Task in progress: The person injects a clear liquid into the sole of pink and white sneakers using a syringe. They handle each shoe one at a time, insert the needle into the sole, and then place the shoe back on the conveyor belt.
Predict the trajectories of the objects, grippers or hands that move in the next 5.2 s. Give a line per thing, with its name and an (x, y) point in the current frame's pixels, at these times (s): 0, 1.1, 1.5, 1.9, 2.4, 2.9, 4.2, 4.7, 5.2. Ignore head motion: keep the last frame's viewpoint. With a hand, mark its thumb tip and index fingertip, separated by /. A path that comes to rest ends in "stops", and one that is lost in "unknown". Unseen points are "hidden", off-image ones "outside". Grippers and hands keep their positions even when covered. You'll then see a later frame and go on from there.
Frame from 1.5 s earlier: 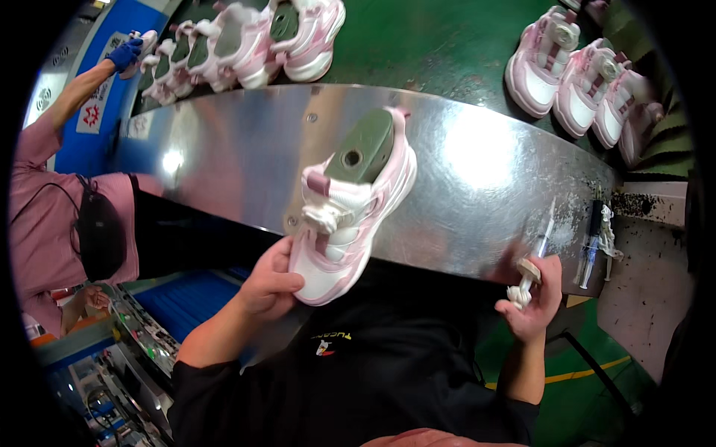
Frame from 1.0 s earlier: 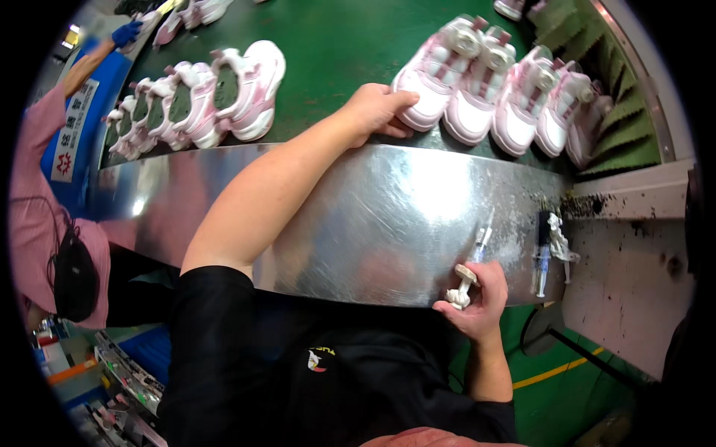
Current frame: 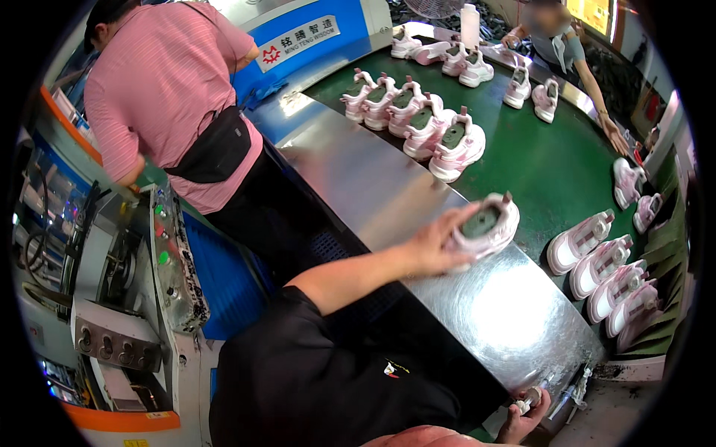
clear syringe with wrapped plunger: (533, 396) (549, 385) (554, 340) (544, 317) (545, 319) (534, 333) (491, 376) (494, 375) (487, 371)
pink and white sneaker: (486, 228) (503, 281) (502, 287) (501, 280) (503, 278) (503, 274) (483, 290) (481, 293) (469, 288)
left hand: (471, 261)/(477, 207) (523, 250)/(532, 232) (504, 279)/(528, 249) (498, 287)/(526, 253) (500, 276)/(522, 246) (499, 260)/(520, 233) (500, 224)/(517, 238) (503, 222)/(519, 238) (477, 223)/(485, 239)
right hand: (518, 406)/(545, 388) (542, 426)/(560, 386) (581, 411)/(567, 350) (583, 380)/(557, 321) (569, 388)/(554, 323) (548, 404)/(542, 342) (501, 436)/(499, 386) (509, 431)/(502, 385) (479, 427)/(490, 385)

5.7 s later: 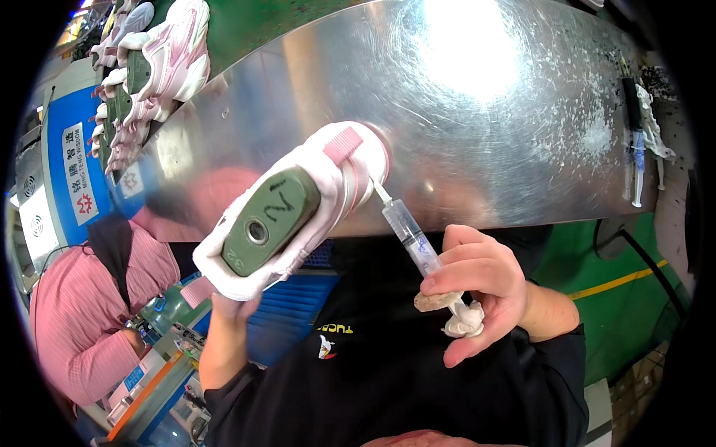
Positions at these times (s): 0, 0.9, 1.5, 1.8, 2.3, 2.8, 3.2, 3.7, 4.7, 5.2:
clear syringe with wrapped plunger: (416, 244) (466, 357) (511, 369) (517, 367) (496, 348) (570, 234) (561, 147) (565, 162) (595, 208) (595, 247)
pink and white sneaker: (296, 210) (322, 210) (353, 208) (355, 203) (318, 186) (298, 210) outside outside stops
pink and white sneaker: (173, 54) (173, 54) (173, 54) (173, 54) (173, 54) (173, 54) (173, 54) (173, 54) (294, 132) (291, 171)
left hand: (254, 256)/(248, 215) (381, 300)/(412, 263) (436, 278)/(472, 251) (445, 270)/(481, 249) (432, 255)/(491, 225) (342, 298)/(374, 235) (267, 65)/(282, 44) (244, 45)/(225, 37) (224, 128)/(209, 90) (228, 98)/(247, 22)
right hand: (442, 362)/(425, 290) outside/(451, 412) outside/(479, 419) outside/(477, 413) (438, 391)/(453, 380) (508, 301)/(561, 243) (515, 213)/(550, 159) (519, 229)/(557, 172) (563, 271)/(593, 206) (585, 422)/(610, 258)

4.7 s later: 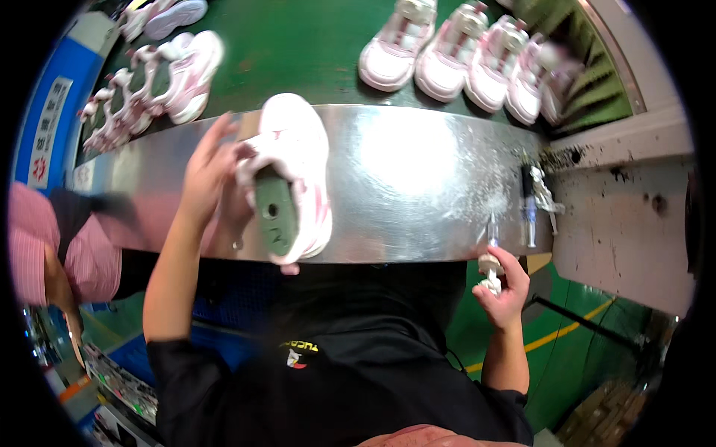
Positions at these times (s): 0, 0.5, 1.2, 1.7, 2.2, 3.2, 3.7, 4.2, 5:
clear syringe with wrapped plunger: (493, 248) (484, 237) (392, 192) (393, 188) (409, 217) (409, 275) (412, 287) (414, 283) (401, 282)
pink and white sneaker: (288, 179) (321, 193) (296, 205) (300, 203) (298, 194) (303, 204) (302, 208) (302, 207) (293, 215)
left hand: (241, 155)/(234, 120) (305, 135)/(316, 94) (282, 202)/(304, 116) (278, 186)/(301, 112) (269, 158)/(290, 106) (246, 123)/(279, 115) (245, 118)/(278, 108) (245, 114)/(278, 106) (234, 136)/(267, 139)
right hand: (474, 290)/(493, 250) (522, 335)/(495, 244) (555, 285)/(421, 203) (532, 312)/(420, 204) (508, 325)/(429, 240) (479, 360)/(423, 296) (484, 356)/(430, 303) (487, 349)/(432, 298) (447, 360)/(413, 304)

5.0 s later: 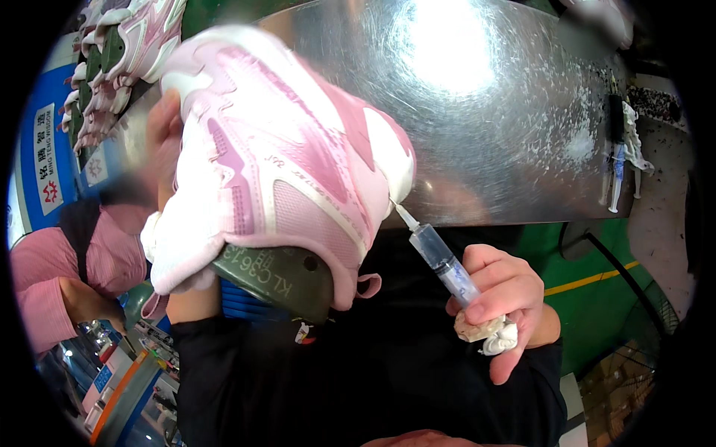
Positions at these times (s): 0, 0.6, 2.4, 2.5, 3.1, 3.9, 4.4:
clear syringe with wrapped plunger: (449, 269) (402, 232) (497, 371) (498, 370) (487, 331) (532, 147) (535, 151)
pink and white sneaker: (282, 173) (260, 191) (340, 205) (342, 205) (325, 166) outside outside
left hand: (170, 95)/(219, 77) (211, 227)/(195, 186) (417, 273)/(458, 240) (420, 270)/(461, 238) (435, 237)/(492, 217) outside (179, 54)/(152, 60)
right hand: (493, 388)/(463, 314) (428, 357)/(415, 285) outside/(471, 423) outside/(471, 421) (430, 384)/(453, 370) (485, 210)/(520, 160) (484, 230)/(526, 173)

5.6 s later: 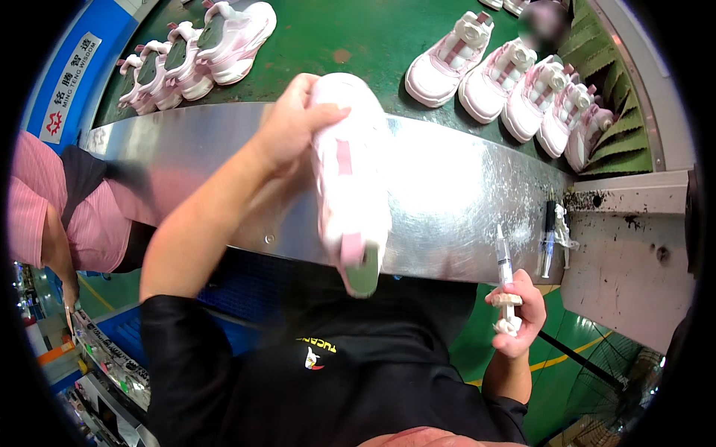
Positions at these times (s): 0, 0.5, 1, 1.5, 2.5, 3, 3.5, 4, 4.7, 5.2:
clear syringe with wrapped plunger: (506, 277) (485, 241) (463, 218) (469, 212) (458, 273) (454, 289) (454, 301) (455, 298) (441, 293) (416, 277)
pink and white sneaker: (351, 179) (364, 208) (355, 208) (361, 205) (366, 197) (366, 205) (362, 211) (359, 214) (377, 218) (334, 240)
left hand: (344, 105)/(334, 89) (350, 204)/(367, 120) (354, 225)/(373, 127) (350, 215)/(367, 122) (310, 142)/(344, 114) (309, 132)/(344, 124) (313, 124)/(346, 123) (307, 122)/(339, 123) (317, 215)/(317, 190) (297, 269)/(278, 233)
right hand: (491, 348)/(506, 285) (584, 342)/(525, 268) (575, 315)/(507, 236) (584, 310)/(508, 235) (525, 355)/(477, 295) (511, 368)/(472, 309) (513, 372)/(474, 321) (514, 362)/(476, 316) (477, 366)/(454, 315) (432, 359)/(426, 302)

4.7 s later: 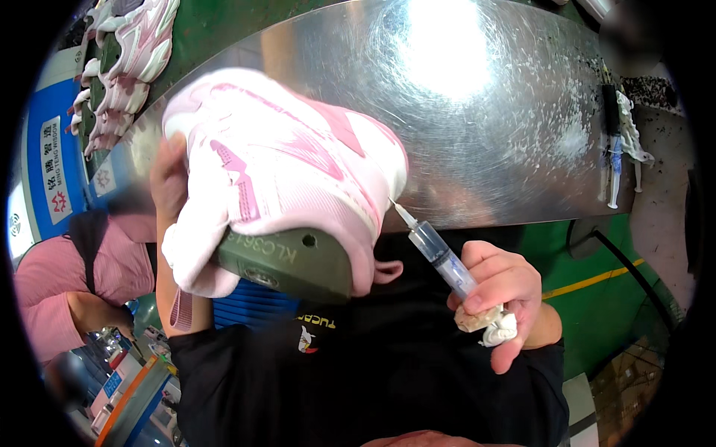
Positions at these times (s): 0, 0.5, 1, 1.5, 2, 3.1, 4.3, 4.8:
clear syringe with wrapped plunger: (446, 263) (400, 244) (392, 283) (463, 360) (492, 372) (474, 337) (532, 142) (519, 145)
pink and white sneaker: (285, 184) (276, 213) (287, 209) (314, 203) (336, 207) (326, 159) outside outside
pink and white sneaker: (140, 40) (140, 40) (140, 40) (140, 40) (140, 40) (140, 40) (140, 40) (161, 15)
left hand: (214, 207)/(222, 164) (255, 254)/(229, 217) (302, 312)/(332, 243) (365, 299)/(406, 265) (413, 282)/(452, 244) (429, 253)/(486, 221) outside (167, 17)/(130, 24)
right hand: (491, 380)/(463, 305) (428, 365)/(412, 289) (415, 409)/(396, 335) outside/(449, 419) outside/(465, 425) (414, 379)/(434, 369) (475, 211)/(517, 165) (466, 209)/(508, 161)

